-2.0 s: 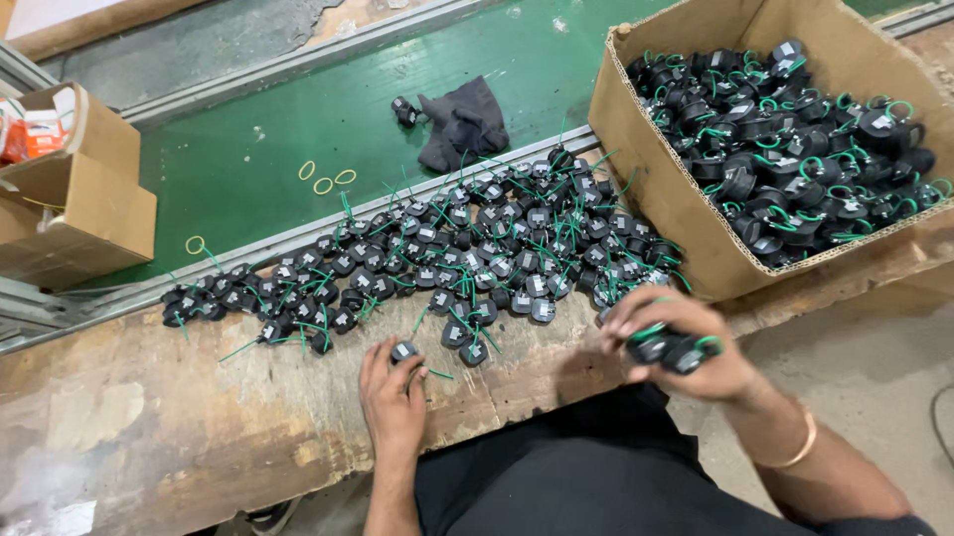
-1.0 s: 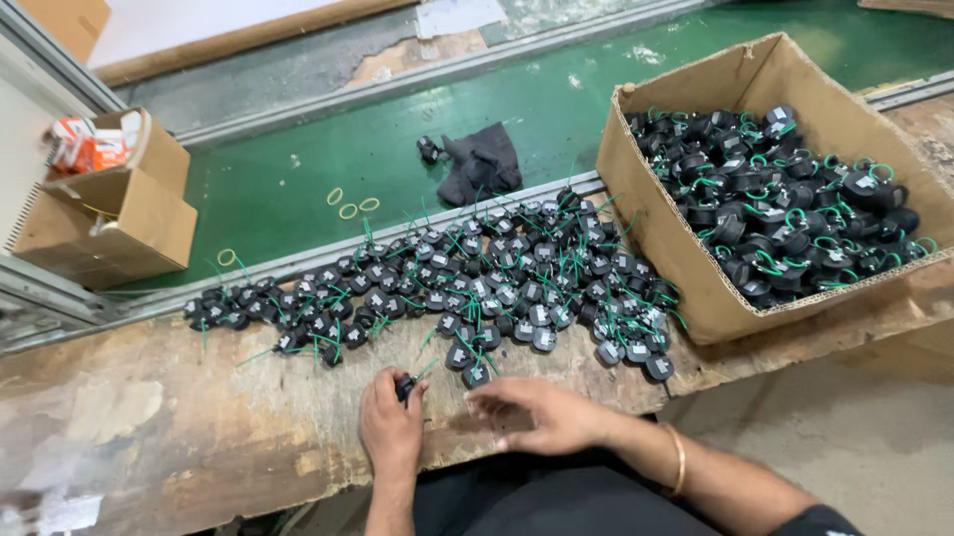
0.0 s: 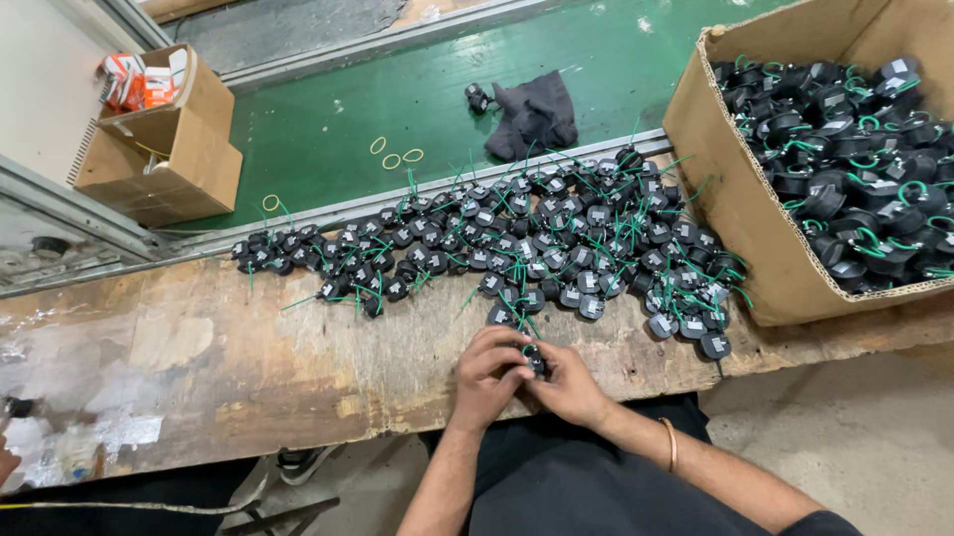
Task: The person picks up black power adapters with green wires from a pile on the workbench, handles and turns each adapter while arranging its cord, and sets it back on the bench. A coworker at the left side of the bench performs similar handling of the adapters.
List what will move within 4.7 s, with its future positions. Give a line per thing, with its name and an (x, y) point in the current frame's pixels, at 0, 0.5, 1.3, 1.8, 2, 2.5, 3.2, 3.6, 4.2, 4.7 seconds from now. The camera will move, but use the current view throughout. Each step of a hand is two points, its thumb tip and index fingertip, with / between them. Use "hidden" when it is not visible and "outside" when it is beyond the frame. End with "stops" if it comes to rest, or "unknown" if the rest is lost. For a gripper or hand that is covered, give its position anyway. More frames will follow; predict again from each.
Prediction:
black adapter with green wire: hidden hidden (536, 359) (531, 361) (542, 359) (535, 371) (533, 374) (531, 373) (527, 377) (525, 382)
left hand: (527, 366)/(515, 359) (472, 305)/(451, 293) (520, 342)/(522, 337) (500, 327)/(491, 321) (491, 324)/(500, 299) (481, 331)/(480, 299) (484, 456)/(517, 454) (209, 401)/(219, 382) outside outside
right hand: (517, 379)/(516, 368) (522, 391)/(507, 362) (515, 374)/(512, 354) (520, 375)/(523, 334) (525, 375)/(518, 342) (519, 379)/(512, 377) (514, 382)/(510, 377) (514, 382)/(510, 376) (510, 384)/(506, 380) (510, 389)/(505, 385)

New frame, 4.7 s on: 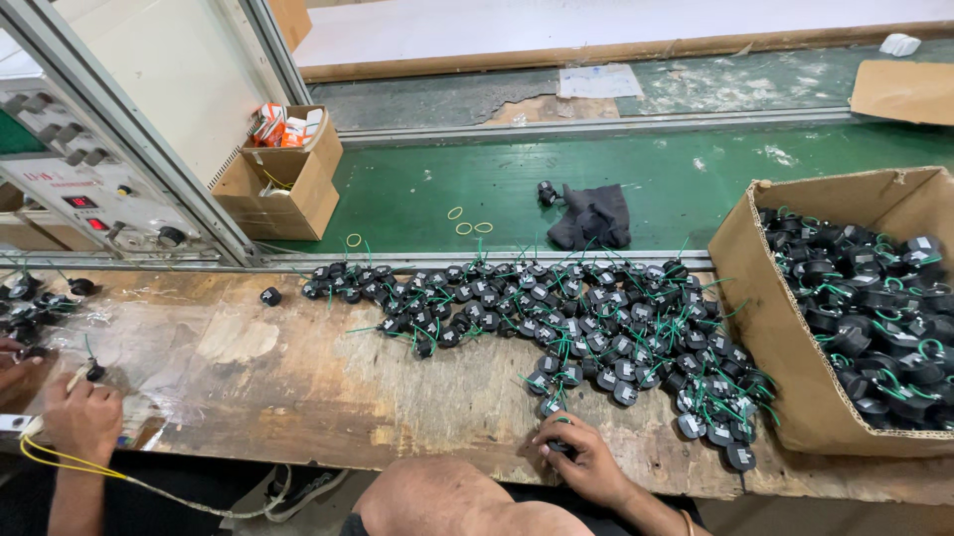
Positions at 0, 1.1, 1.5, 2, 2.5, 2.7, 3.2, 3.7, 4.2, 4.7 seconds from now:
black adapter with green wire: (559, 445) (755, 434) hidden hidden hidden hidden hidden hidden hidden hidden
black adapter with green wire: hidden hidden (529, 395) (510, 388) (566, 433) (572, 441) (574, 448) (580, 433) hidden hidden
black adapter with green wire: hidden hidden (581, 385) (581, 385) (581, 385) (581, 385) (557, 384) (536, 382) (583, 424) (592, 425)
left hand: (129, 340)/(128, 337) (550, 404)/(528, 359) (535, 391)/(534, 374) (523, 377)/(514, 358) (564, 405)/(568, 394) (555, 424)/(557, 409) (564, 413)/(567, 390) (517, 391)/(520, 383) (568, 437)/(564, 428) (534, 399)/(542, 375)
right hand: (544, 449)/(540, 444) (757, 474)/(737, 461) (818, 305)/(832, 265) (552, 447)/(540, 415) (552, 450)/(548, 420) (555, 459)/(552, 433) (555, 462)/(562, 438) (560, 443)/(563, 402) (559, 451)/(557, 428) (559, 457)/(557, 430)

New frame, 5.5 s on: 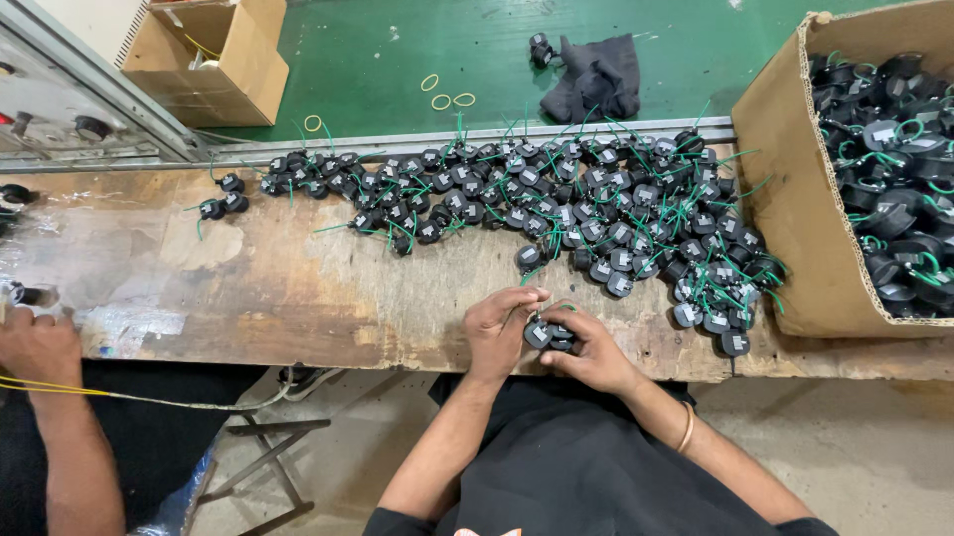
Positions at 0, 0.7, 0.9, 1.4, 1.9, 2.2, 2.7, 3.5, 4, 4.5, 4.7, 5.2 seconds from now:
black adapter with green wire: (538, 333) (545, 339) (555, 333) (596, 334) (579, 348) (585, 342) (564, 364) (557, 362) (560, 361) (598, 333) (592, 331) (587, 326)
black adapter with green wire: hidden hidden hidden hidden (555, 340) (557, 327) (538, 359) (529, 356) (532, 354) (575, 327) (568, 321) (563, 313)
black adapter with green wire: hidden hidden hidden hidden hidden hidden hidden hidden hidden (441, 297) (441, 297) (536, 331)
left hand: (538, 304)/(538, 298) (554, 325)/(536, 322) (528, 311)/(516, 298) (448, 249)/(445, 236) (562, 311)/(557, 299) (550, 329)/(545, 319) (346, 241)/(343, 231) (353, 198)/(323, 166) (478, 270)/(439, 241) (420, 300)/(383, 278) (422, 283)/(402, 265) (511, 312)/(497, 296)
right hand: (541, 356)/(539, 316) (540, 358)/(551, 326) (550, 353)/(560, 317) (566, 348)/(575, 331) (548, 355)/(552, 320) (549, 351)/(556, 322) (534, 376)/(536, 347) (530, 374)/(530, 343) (534, 373)/(530, 341) (571, 351)/(560, 326) (570, 341)/(559, 315) (568, 334)/(554, 303)

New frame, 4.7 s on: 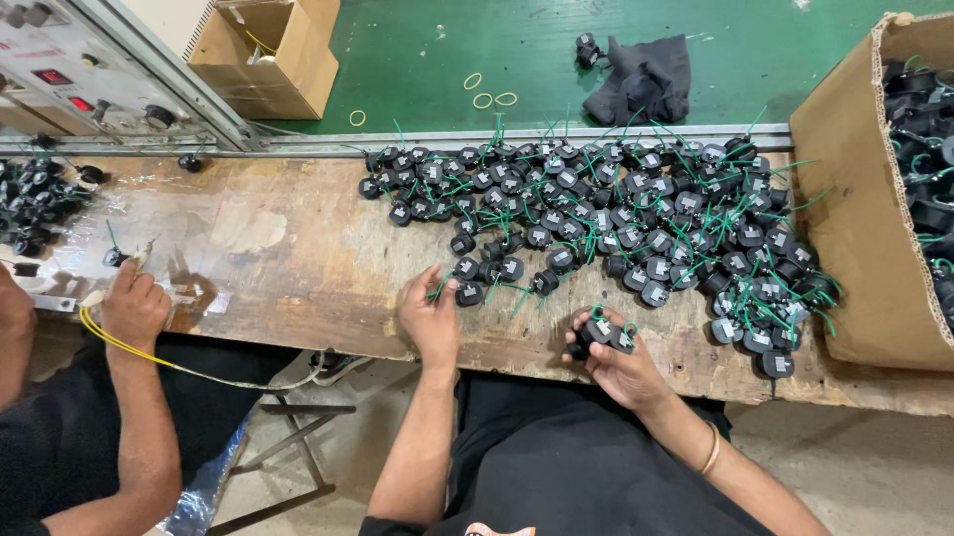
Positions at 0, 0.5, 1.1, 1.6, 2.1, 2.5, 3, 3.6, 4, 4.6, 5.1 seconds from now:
black adapter with green wire: (622, 339) (617, 334) (619, 346) (628, 335) (620, 331) (624, 334) (629, 330) (633, 324) (627, 329) (611, 345) (602, 350)
black adapter with green wire: (598, 328) (593, 319) (598, 328) (606, 318) (602, 310) (617, 308) (615, 309) (617, 308) (611, 309) hidden hidden
black adapter with green wire: (471, 293) (563, 335) (571, 351) (579, 338) (576, 315) (585, 310) (584, 307) (589, 309) (581, 312) (586, 320) (587, 322)
black adapter with green wire: (465, 270) (465, 270) (465, 270) (465, 270) (564, 352) (573, 342) (583, 342) (591, 334) (582, 337) (581, 344) hidden
black adapter with green wire: (462, 243) (462, 243) (462, 243) (462, 243) (462, 243) (462, 243) (462, 243) (459, 253) (437, 283) (561, 358) (569, 344)
left hand: (452, 279)/(433, 260) (540, 314)/(526, 297) (570, 343)/(547, 336) (427, 295)/(423, 273) (542, 321)/(542, 310) (563, 345)/(562, 331) (579, 330)/(573, 327) (474, 247)/(457, 234) (437, 278)/(434, 269) (569, 335)/(570, 328) (553, 340)/(554, 315)
right hand: (598, 348)/(589, 321) (597, 341)/(584, 308) (588, 354)/(581, 325) (598, 343)/(588, 312) (599, 337)/(593, 299) (587, 337)/(602, 302) (599, 339)/(603, 298) (612, 325)/(603, 290) (603, 329)/(593, 293) (595, 352)/(574, 305) (564, 366)/(573, 304)

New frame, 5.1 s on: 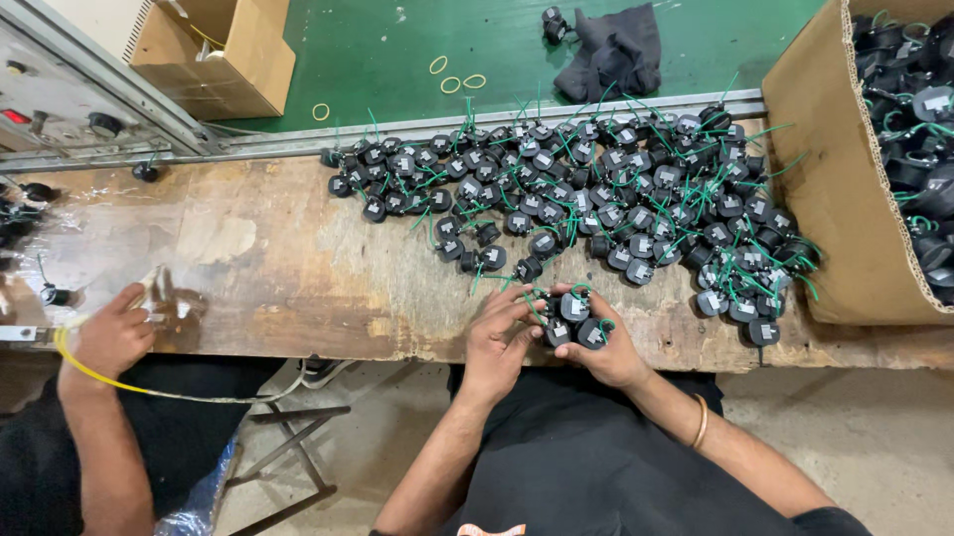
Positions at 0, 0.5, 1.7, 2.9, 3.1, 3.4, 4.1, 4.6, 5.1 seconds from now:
black adapter with green wire: (492, 258) (492, 258) (492, 258) (492, 258) (492, 258) (492, 258) (491, 266) (558, 326) (554, 342)
left hand: (541, 329)/(541, 303) (529, 325)/(531, 311) (551, 327)/(542, 320) (475, 298)/(477, 278) (474, 293)/(472, 276) (481, 285)/(480, 272) (482, 262)/(482, 258) (546, 311)/(548, 305) (526, 321)/(509, 308)
right hand: (555, 353)/(559, 290) (550, 353)/(556, 295) (552, 349)/(555, 289) (940, 125)/outside (917, 87)/(941, 19) (816, 202)/(834, 167) (549, 338)/(538, 312) (546, 344)/(539, 318) (545, 357)/(544, 331)

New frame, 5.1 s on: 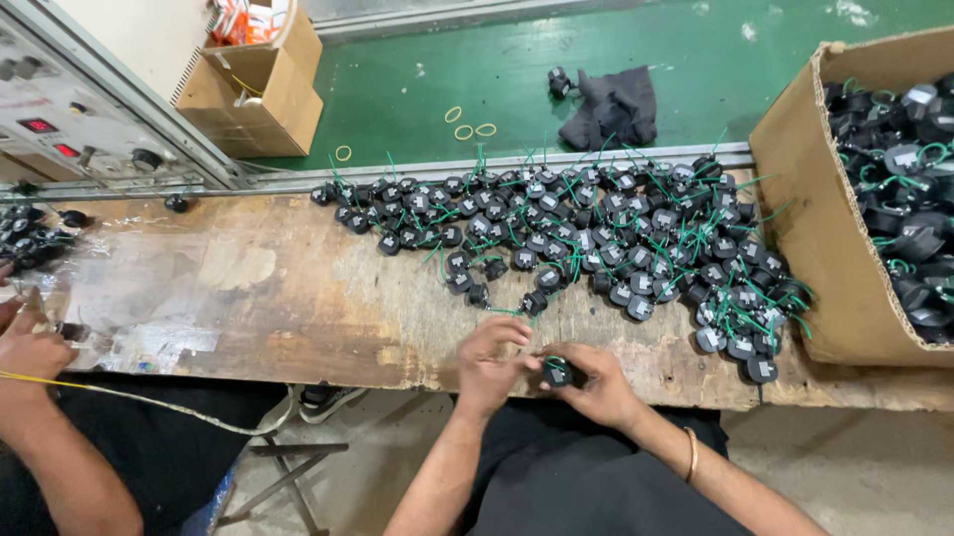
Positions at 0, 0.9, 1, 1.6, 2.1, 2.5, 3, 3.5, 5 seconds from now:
black adapter with green wire: hidden (558, 366) (561, 363) (561, 384) (564, 376) (571, 365) (575, 356) hidden hidden
black adapter with green wire: (477, 295) (477, 295) (477, 295) (477, 295) (477, 295) (461, 287) (481, 321) (574, 369) (587, 379)
left hand: (531, 350)/(515, 337) (550, 338)/(554, 331) (552, 343)/(559, 337) (556, 369)/(552, 370) (477, 320)/(487, 300) (472, 306)/(455, 281) (493, 325)/(493, 312) (568, 367)/(572, 355) (474, 281)/(470, 261)
right hand: (548, 386)/(548, 360) (548, 383)/(541, 342) (550, 379)/(542, 343) (552, 396)/(544, 378) (555, 381)/(539, 362) (557, 377)/(546, 365) (557, 372)/(551, 345) (557, 391)/(561, 368) (554, 389)/(572, 373)

